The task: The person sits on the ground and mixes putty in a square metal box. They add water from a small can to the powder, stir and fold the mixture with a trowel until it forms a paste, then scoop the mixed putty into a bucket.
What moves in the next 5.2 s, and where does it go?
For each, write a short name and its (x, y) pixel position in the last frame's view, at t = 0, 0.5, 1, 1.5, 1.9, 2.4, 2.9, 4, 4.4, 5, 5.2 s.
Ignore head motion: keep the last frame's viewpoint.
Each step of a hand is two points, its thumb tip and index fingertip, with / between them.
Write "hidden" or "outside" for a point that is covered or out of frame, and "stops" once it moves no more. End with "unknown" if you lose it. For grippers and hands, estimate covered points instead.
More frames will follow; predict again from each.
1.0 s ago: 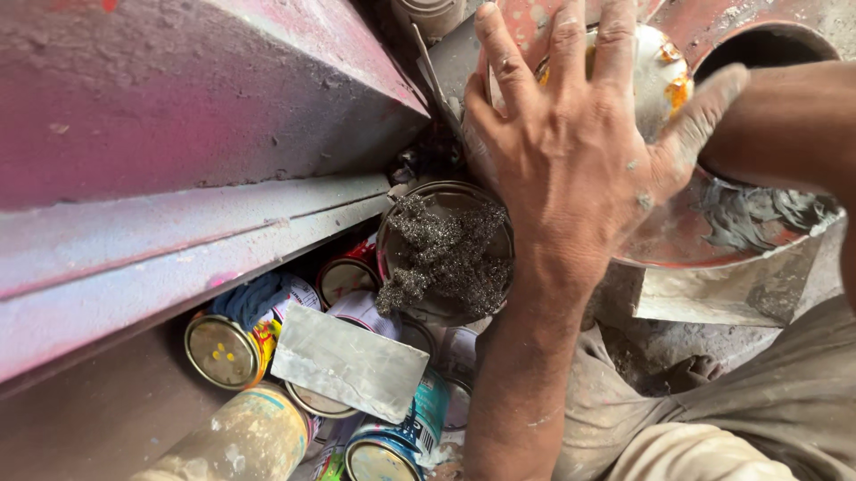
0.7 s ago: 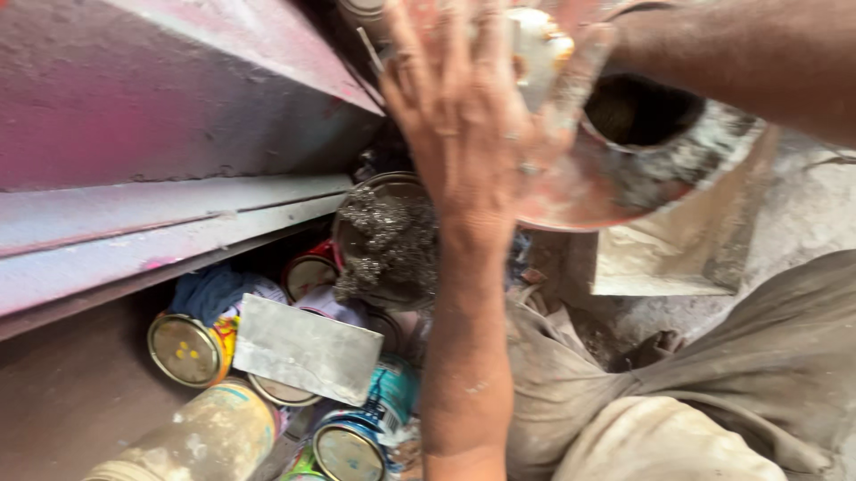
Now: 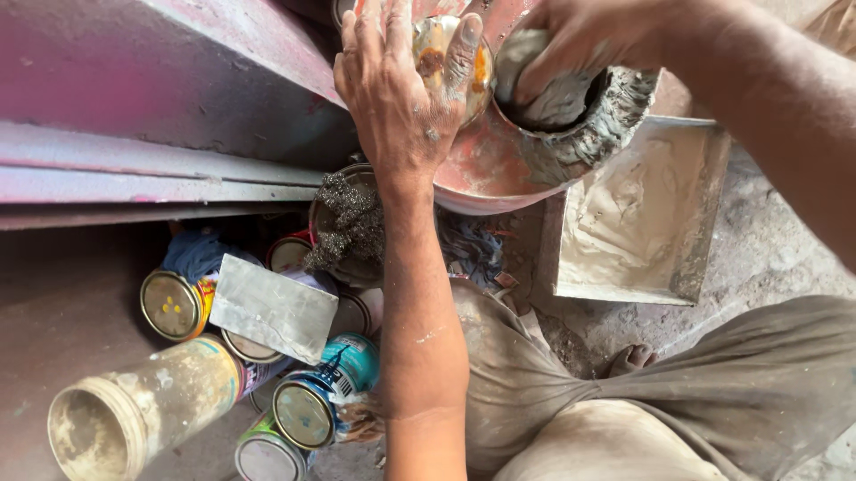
lump of grey putty: (548, 88) (583, 119) (792, 259) (613, 204) (616, 195) (621, 200) stops
left hand: (473, 27)/outside (468, 23)/outside (455, 32)/(406, 17) (448, 49)/(407, 31) unknown
right hand: (524, 100)/(507, 81) (561, 119)/(536, 103) (690, 187)/(695, 139) (612, 221)/(581, 198) (624, 202)/(618, 186) (607, 232)/(611, 193) (654, 145)/(638, 146) (565, 117)/(552, 117) (506, 126)/(496, 125) (502, 128)/(492, 124) (495, 135)/(485, 132)

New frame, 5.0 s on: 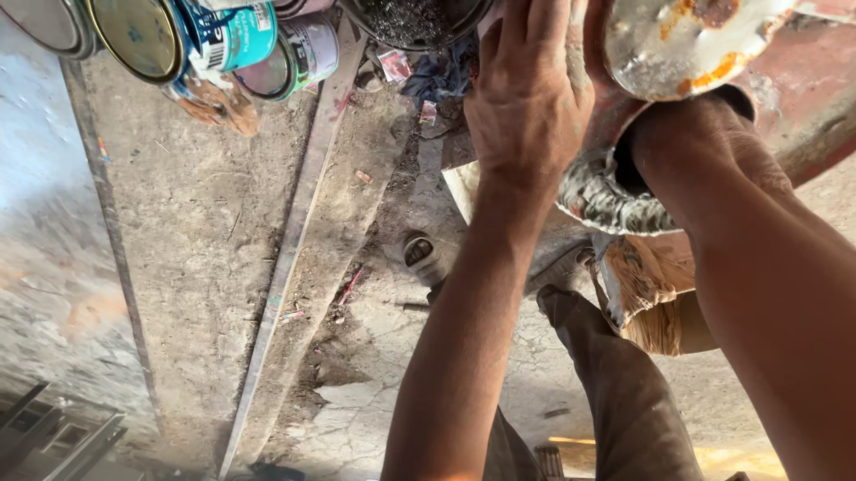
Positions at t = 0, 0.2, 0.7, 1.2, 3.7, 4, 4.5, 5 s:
left hand: (581, 9)/outside (580, 11)/outside (580, 25)/outside (560, 1)/outside unknown
right hand: (591, 30)/(594, 10) (580, 25)/(583, 5) (575, 36)/(581, 14) (607, 103)/(607, 90) (688, 194)/(676, 187) (589, 38)/(592, 10) (563, 8)/outside (545, 18)/outside

